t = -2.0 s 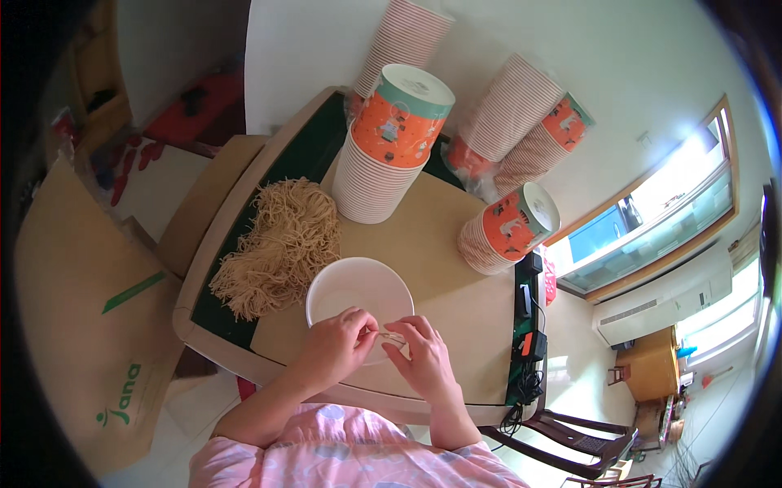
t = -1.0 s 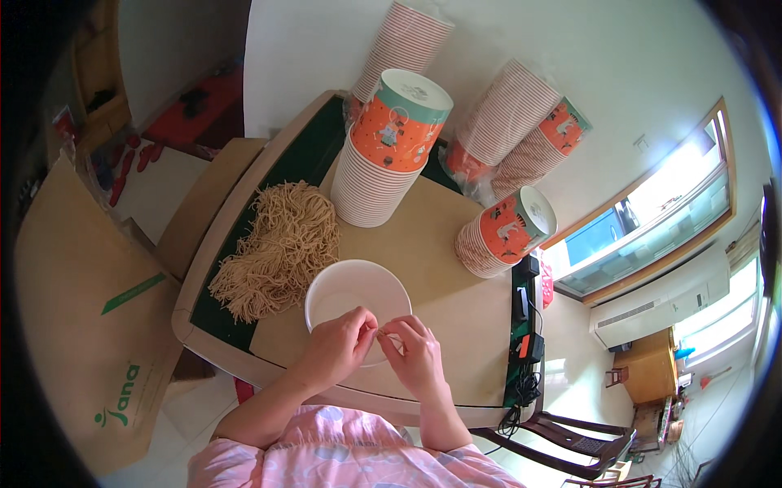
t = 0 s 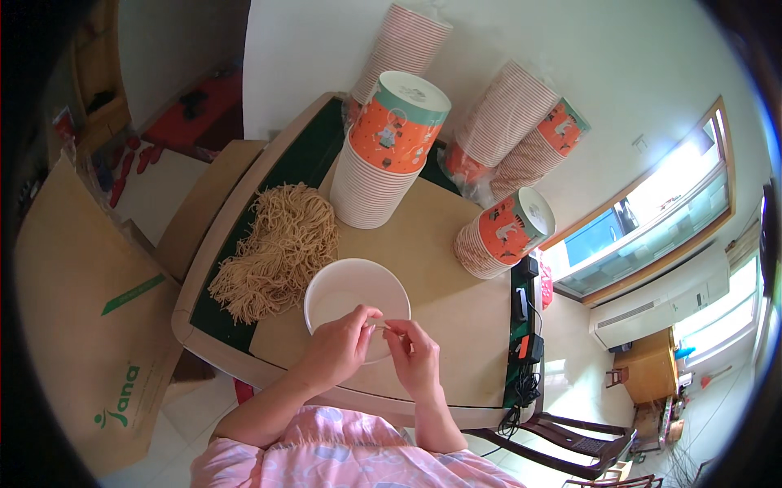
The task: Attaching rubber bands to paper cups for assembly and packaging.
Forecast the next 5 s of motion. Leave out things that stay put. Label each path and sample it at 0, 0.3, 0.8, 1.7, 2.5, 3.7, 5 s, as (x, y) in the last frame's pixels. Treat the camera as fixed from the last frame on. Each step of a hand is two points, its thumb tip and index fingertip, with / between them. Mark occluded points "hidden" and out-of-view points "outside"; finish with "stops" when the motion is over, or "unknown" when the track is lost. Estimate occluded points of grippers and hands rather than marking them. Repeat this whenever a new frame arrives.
paper bucket with white interior: (357, 306) (357, 305) (356, 305) (356, 305) (363, 305) (364, 306) (390, 303)
tan string handle: (379, 323) (380, 330) (379, 327) (382, 329) (388, 329) (411, 327) (374, 288)
right hand: (388, 334)/(389, 327) (389, 335)/(393, 332) (388, 335)/(387, 328) (392, 331)/(388, 328) (396, 336)/(395, 334) (402, 335)/(406, 329) (429, 265)/(428, 263)

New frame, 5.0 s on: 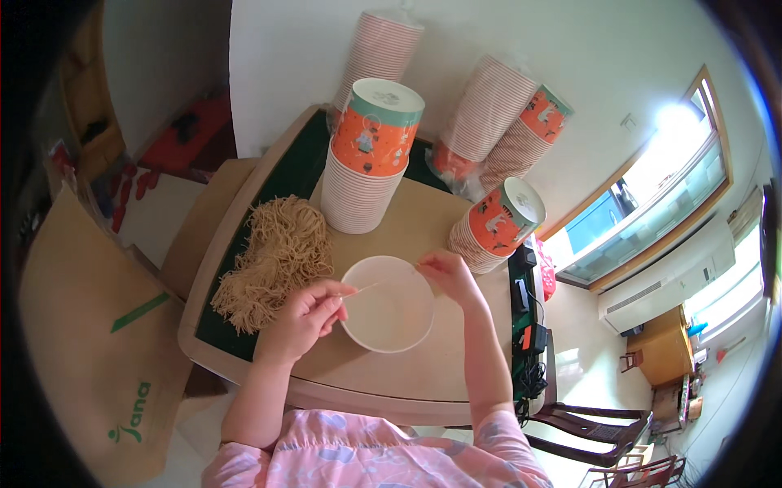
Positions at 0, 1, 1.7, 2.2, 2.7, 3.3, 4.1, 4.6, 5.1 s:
paper bucket with white interior: (386, 304) (396, 278) (395, 287) (387, 283) (378, 287) (380, 289) (379, 296) stops
tan string handle: (363, 289) (382, 319) (387, 346) (403, 329) (394, 328) (396, 331) (412, 334) (409, 336) (408, 328)
left hand: (340, 300)/(354, 297) (361, 318)/(368, 302) (364, 332)/(366, 319) (389, 331)/(399, 320) (389, 333)/(401, 321) (392, 336)/(402, 324) (406, 335)/(411, 330) (405, 329)/(402, 329) (405, 328)/(402, 326)
right hand: (421, 264)/(420, 262) (407, 333)/(403, 323) (445, 347)/(452, 342) (408, 339)/(414, 334) (403, 337)/(408, 330) (405, 338)/(410, 330) (414, 335)/(419, 330) (424, 339)/(429, 333) (413, 334)/(423, 315)

